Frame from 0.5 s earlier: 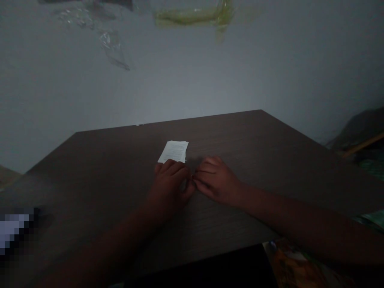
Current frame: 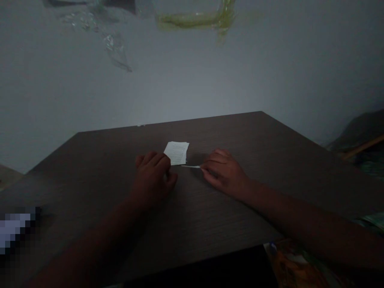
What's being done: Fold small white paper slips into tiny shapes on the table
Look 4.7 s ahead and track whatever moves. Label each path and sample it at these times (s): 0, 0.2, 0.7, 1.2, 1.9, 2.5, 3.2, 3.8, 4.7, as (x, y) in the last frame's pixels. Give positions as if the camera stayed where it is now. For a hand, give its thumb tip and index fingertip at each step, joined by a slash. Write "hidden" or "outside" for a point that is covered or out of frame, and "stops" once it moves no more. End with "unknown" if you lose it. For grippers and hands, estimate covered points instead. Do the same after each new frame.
small folded white paper slip: (191, 166) (189, 172) (188, 169) (195, 175) (196, 173) (194, 174) (193, 170) (193, 173) (196, 174)
left hand: (171, 171)/(170, 175) (181, 172)/(183, 172) (177, 172)/(178, 174) (192, 174)/(192, 179) (190, 173)/(190, 178) (185, 171)/(190, 172) (187, 172)/(190, 172) (185, 170)/(188, 175) (191, 175)/(193, 180)
right hand: (200, 170)/(201, 176) (199, 173)/(200, 177) (199, 172)/(200, 175) (198, 175)/(195, 176) (201, 171)/(199, 172) (196, 178)/(199, 179) (198, 173)/(192, 175) (197, 172)/(199, 175) (202, 172)/(203, 176)

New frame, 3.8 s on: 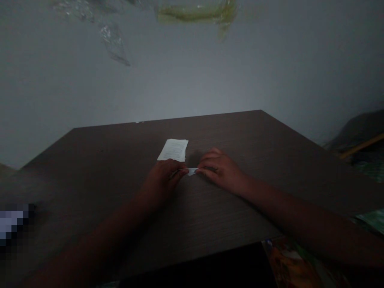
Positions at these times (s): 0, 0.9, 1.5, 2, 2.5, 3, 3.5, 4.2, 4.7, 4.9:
left hand: (183, 168)/(186, 173) (189, 174)/(191, 178) (189, 175)/(191, 180) (184, 170)/(186, 174) (190, 172)/(192, 176) (191, 172)/(192, 176) (186, 170)/(190, 174) (183, 174)/(182, 178) (183, 173)/(185, 176) (175, 170)/(176, 173)
right hand: (196, 171)/(197, 174) (200, 170)/(201, 174) (197, 174)/(196, 176) (205, 161)/(203, 163) (197, 172)/(198, 174) (202, 170)/(201, 171) (206, 164)/(206, 166) (196, 173)/(196, 178) (196, 172)/(197, 176) (199, 169)/(199, 172)

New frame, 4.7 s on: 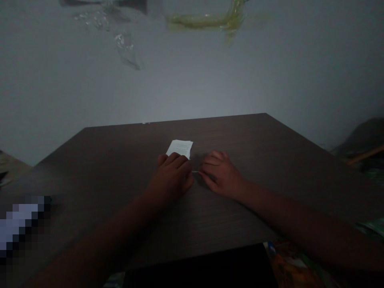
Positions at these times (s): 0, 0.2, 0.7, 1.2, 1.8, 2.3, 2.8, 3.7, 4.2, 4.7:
small folded white paper slip: (195, 171) (194, 168) (195, 183) (196, 182) (195, 178) (195, 175) (196, 175) (195, 176) (197, 178) (199, 176)
left hand: (187, 172)/(190, 175) (180, 169)/(181, 172) (188, 177)/(188, 171) (189, 186)/(193, 182) (189, 182)/(191, 178) (188, 178)/(192, 177) (190, 178)/(193, 176) (184, 177)/(189, 178) (188, 179)/(191, 179) (188, 180)/(192, 179)
right hand: (200, 172)/(201, 176) (203, 169)/(203, 172) (199, 179)/(201, 178) (200, 187)/(200, 183) (203, 177)/(203, 178) (202, 177)/(202, 179) (202, 176)/(202, 178) (202, 176)/(201, 177) (198, 181)/(196, 180) (198, 179)/(196, 179)

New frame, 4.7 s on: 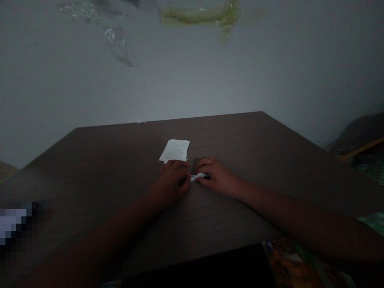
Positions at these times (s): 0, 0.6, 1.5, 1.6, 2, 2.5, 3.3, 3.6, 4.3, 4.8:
left hand: (186, 180)/(190, 179) (188, 177)/(192, 178) (183, 173)/(188, 172) (183, 174)/(188, 172) (184, 174)/(187, 174) (184, 173)/(188, 173) (185, 174)/(189, 169) (184, 174)/(188, 170) (184, 172)/(187, 171) (183, 173)/(186, 173)
right hand: (195, 180)/(193, 179) (195, 176)/(193, 177) (203, 172)/(201, 170) (202, 172)/(201, 171) (203, 172)/(200, 173) (204, 172)/(200, 172) (203, 172)/(203, 172) (203, 172)/(205, 172) (202, 170)/(199, 173) (201, 171)/(198, 175)

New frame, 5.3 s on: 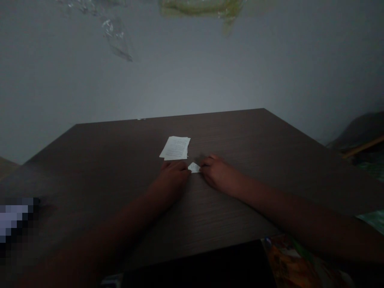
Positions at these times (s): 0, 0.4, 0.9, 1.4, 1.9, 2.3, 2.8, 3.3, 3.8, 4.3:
small folded white paper slip: (194, 168) (193, 171) (194, 173) (193, 173) (193, 173) (193, 174) (198, 177) stops
left hand: (184, 176)/(190, 179) (184, 174)/(189, 173) (185, 177)/(192, 175) (185, 181)/(192, 176) (185, 179)/(192, 174) (185, 174)/(192, 174) (189, 176)/(197, 179) (187, 190)/(200, 188) (184, 191)/(199, 186) (183, 192)/(199, 186)
right hand: (201, 173)/(203, 179) (204, 172)/(202, 177) (203, 172)/(203, 177) (203, 172)/(203, 178) (203, 172)/(202, 178) (202, 172)/(201, 177) (204, 177)/(200, 180) (203, 182)/(201, 184) stops

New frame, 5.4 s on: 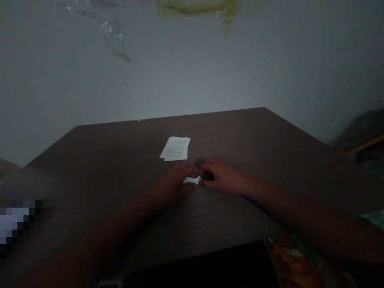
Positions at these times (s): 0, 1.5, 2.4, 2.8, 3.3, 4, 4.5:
left hand: (192, 185)/(198, 178) (191, 185)/(196, 188) (187, 188)/(199, 192) (185, 188)/(200, 194) unknown
right hand: (201, 183)/(202, 180) (200, 184)/(198, 186) (201, 185)/(199, 187) (201, 184)/(199, 187) (198, 180)/(196, 183) (199, 184)/(198, 187) (196, 176)/(192, 179)

